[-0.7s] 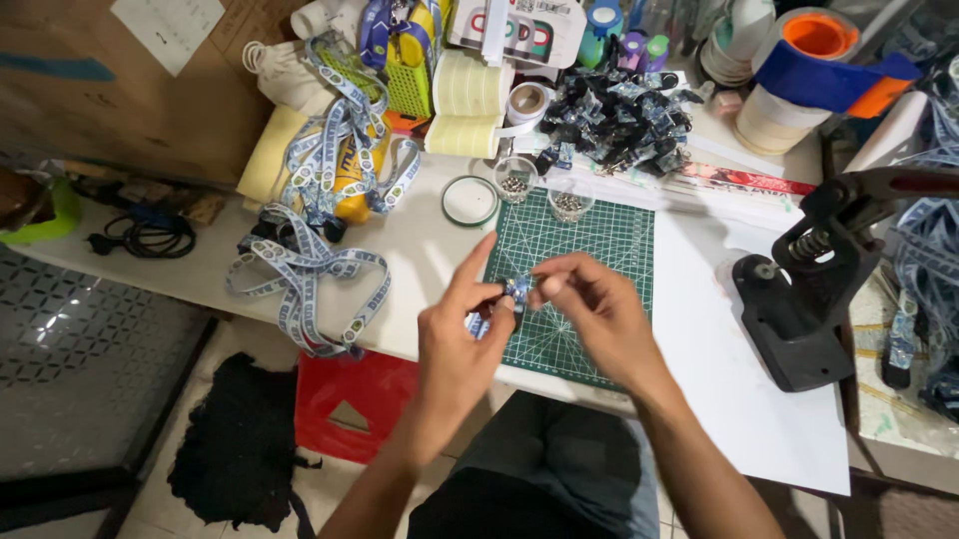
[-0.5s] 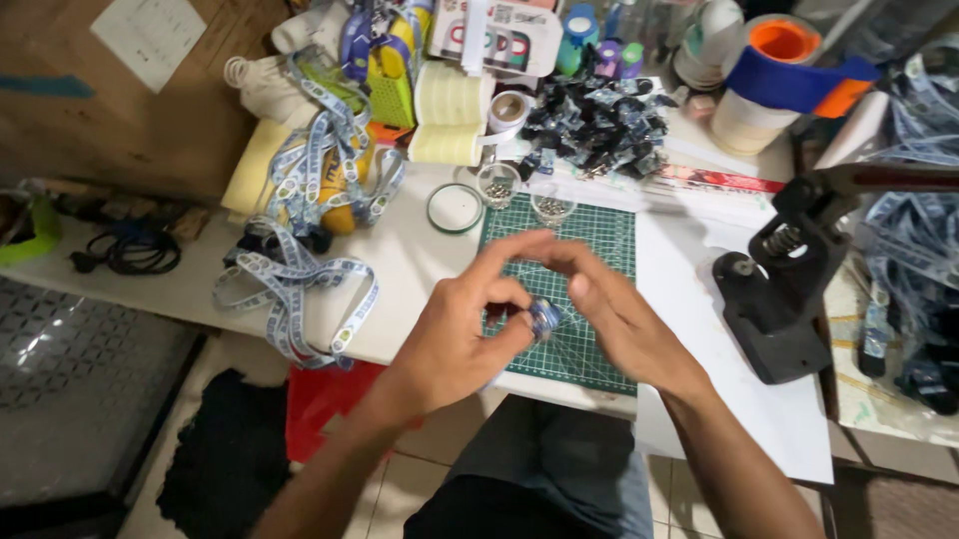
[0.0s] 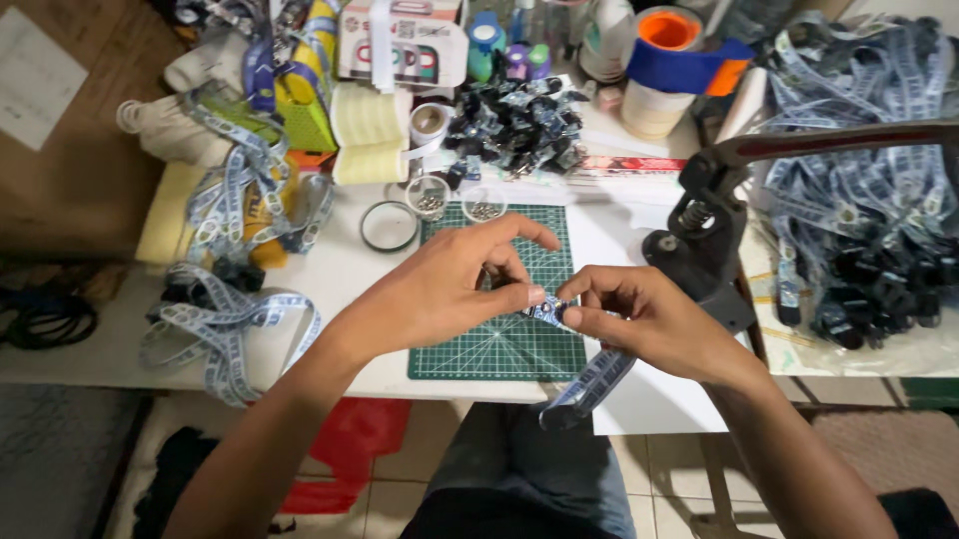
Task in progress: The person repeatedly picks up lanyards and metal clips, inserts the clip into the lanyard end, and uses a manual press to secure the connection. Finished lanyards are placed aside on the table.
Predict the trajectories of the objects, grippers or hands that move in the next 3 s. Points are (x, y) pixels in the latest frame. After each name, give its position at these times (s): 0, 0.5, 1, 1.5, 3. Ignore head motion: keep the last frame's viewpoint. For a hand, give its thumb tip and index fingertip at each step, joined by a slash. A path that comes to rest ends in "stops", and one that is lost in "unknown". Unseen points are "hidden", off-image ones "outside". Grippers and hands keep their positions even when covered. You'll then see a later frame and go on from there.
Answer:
blue and white lanyard with black clip: (592, 371) (578, 365) (544, 347) (480, 321) (536, 374)
left hand: (533, 299)/(550, 248) (521, 235)/(554, 242) (535, 274)/(551, 262) (548, 186)/(553, 182) (666, 248)/(666, 240)
right hand: (566, 318)/(558, 322) (574, 281)/(572, 284) (548, 307)/(554, 279) (795, 268)/(789, 258) (686, 233)/(683, 235)

